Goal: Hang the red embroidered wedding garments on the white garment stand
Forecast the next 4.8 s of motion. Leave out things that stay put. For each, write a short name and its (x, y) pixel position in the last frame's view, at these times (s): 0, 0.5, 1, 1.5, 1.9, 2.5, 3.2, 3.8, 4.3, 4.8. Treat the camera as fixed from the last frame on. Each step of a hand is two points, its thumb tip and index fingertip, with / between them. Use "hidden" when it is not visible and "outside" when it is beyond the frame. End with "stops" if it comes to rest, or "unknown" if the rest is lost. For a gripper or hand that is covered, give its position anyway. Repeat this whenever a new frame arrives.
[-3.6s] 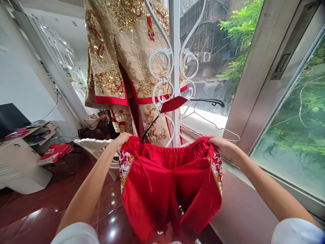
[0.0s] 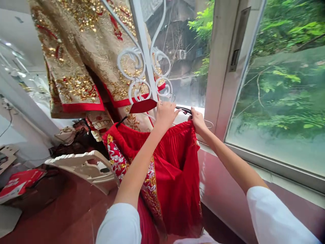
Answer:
red embroidered pleated skirt: (160, 173) (169, 163) (170, 157) (158, 165) (151, 161) (152, 161) (156, 166) (160, 167) (156, 164) (156, 169)
red and black hanger: (143, 106) (147, 104) (145, 106) (141, 106) (139, 106) (136, 108) (140, 107) stops
left hand: (181, 108)/(177, 108) (180, 101)/(178, 110) (180, 105)/(179, 100) (171, 108)/(175, 108) (170, 111)/(173, 111) (169, 113)/(173, 107) (120, 140)/(104, 134) (115, 136)/(116, 144) (98, 108)/(106, 117) (117, 134)/(117, 146)
right hand: (191, 105)/(187, 114) (203, 128)/(202, 128) (194, 75)/(195, 84) (172, 124)/(176, 121) (187, 119)/(180, 115) (188, 124)/(188, 122) (149, 103)/(151, 104) (130, 106)/(145, 99) (128, 107)/(142, 102) (129, 107)/(143, 102)

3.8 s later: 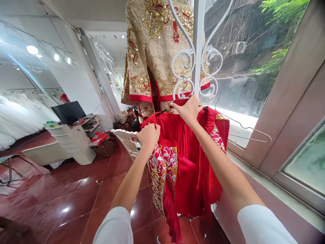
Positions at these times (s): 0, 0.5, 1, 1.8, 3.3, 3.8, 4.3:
red embroidered pleated skirt: (185, 163) (183, 159) (182, 163) hidden (179, 159) (181, 161) (187, 165)
left hand: (156, 124)/(155, 130) (150, 100)/(154, 107) (158, 122)/(156, 132) unknown
right hand: (173, 101)/(186, 97) (171, 102)/(183, 99) (171, 102)/(184, 99) (173, 102)/(185, 100) (171, 103)/(182, 99) (171, 102)/(183, 98) (210, 111)/(210, 112)

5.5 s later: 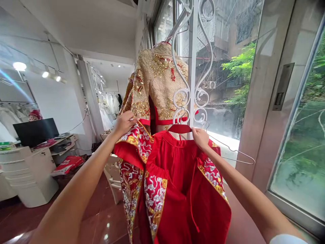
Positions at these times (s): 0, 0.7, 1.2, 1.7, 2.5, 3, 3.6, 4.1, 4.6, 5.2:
red embroidered pleated skirt: (174, 186) (187, 192) (190, 192) (175, 192) (188, 187) (187, 185) (185, 187) (186, 181) (182, 176) (181, 176)
left hand: (138, 122)/(133, 126) (154, 146)/(152, 142) (149, 150)/(148, 159) (156, 132)/(153, 137) (171, 127)/(169, 133) (159, 145)/(155, 142) (160, 131)/(158, 135) (172, 161)/(163, 150) (167, 181)/(162, 173) (177, 174)/(178, 174)
right hand: (194, 127)/(193, 136) (199, 134)/(203, 139) (201, 134)/(202, 139) (204, 138)/(202, 134) (212, 128)/(210, 133) (212, 129)/(219, 137) (215, 129)/(221, 138) (204, 147)/(209, 136) (216, 175)/(212, 170) (191, 172)/(190, 176)

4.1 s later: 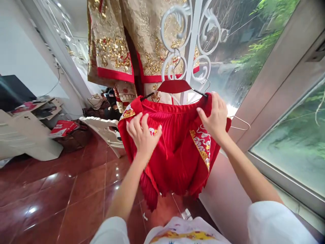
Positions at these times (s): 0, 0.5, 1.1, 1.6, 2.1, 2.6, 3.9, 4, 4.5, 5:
red embroidered pleated skirt: (172, 146) (169, 140) (167, 141) (163, 138) (162, 132) (161, 135) (165, 134) (165, 133) (165, 135) (165, 137)
left hand: (158, 126)/(147, 114) (153, 145)/(147, 138) (163, 139)/(164, 139) (169, 151)/(168, 152) (171, 152)/(169, 153) (170, 163)/(171, 166) (172, 162)/(169, 161) (172, 158)/(168, 154) (171, 150)/(171, 153) (170, 152)/(171, 156)
right hand: (197, 110)/(206, 97) (203, 140)/(201, 135) (178, 137)/(177, 141) (182, 140)/(180, 142) (188, 143)/(185, 146) (172, 160)/(172, 163) (173, 147)/(172, 151) (172, 147)/(171, 152) (172, 132)/(172, 134) (176, 131)/(176, 132)

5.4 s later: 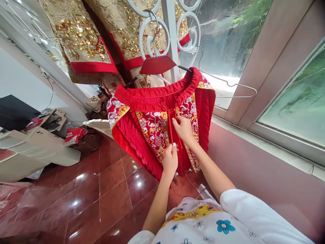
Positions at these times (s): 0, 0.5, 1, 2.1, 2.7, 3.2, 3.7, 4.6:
red embroidered pleated skirt: (164, 125) (164, 123) (164, 127) (164, 126) (165, 125) (174, 128) stops
left hand: (175, 144)/(178, 149) (174, 142)/(179, 138) (175, 125)/(169, 123) (123, 146)/(136, 151) (179, 125)/(175, 134) (148, 112)/(148, 115) (166, 107)/(166, 110) (146, 109)/(150, 107)
right hand: (173, 119)/(174, 125) (181, 133)/(184, 136) (180, 137)/(184, 139) (180, 133)/(186, 136) (175, 130)/(177, 131) (193, 102)/(193, 106) (172, 99)/(175, 103) (187, 108)/(185, 109)

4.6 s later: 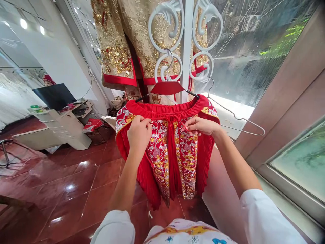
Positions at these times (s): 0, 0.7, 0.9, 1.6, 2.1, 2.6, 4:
left hand: (147, 123)/(151, 122) (173, 119)/(172, 120) (172, 121)/(172, 123) (167, 116)/(165, 114) (163, 117)/(159, 117) (164, 120)/(161, 121) (129, 96)/(129, 107)
right hand: (185, 131)/(184, 132) (176, 118)/(169, 116) (175, 118)/(169, 119) (181, 113)/(182, 113) (185, 121)/(184, 120) (191, 121)/(190, 122) (209, 91)/(207, 98)

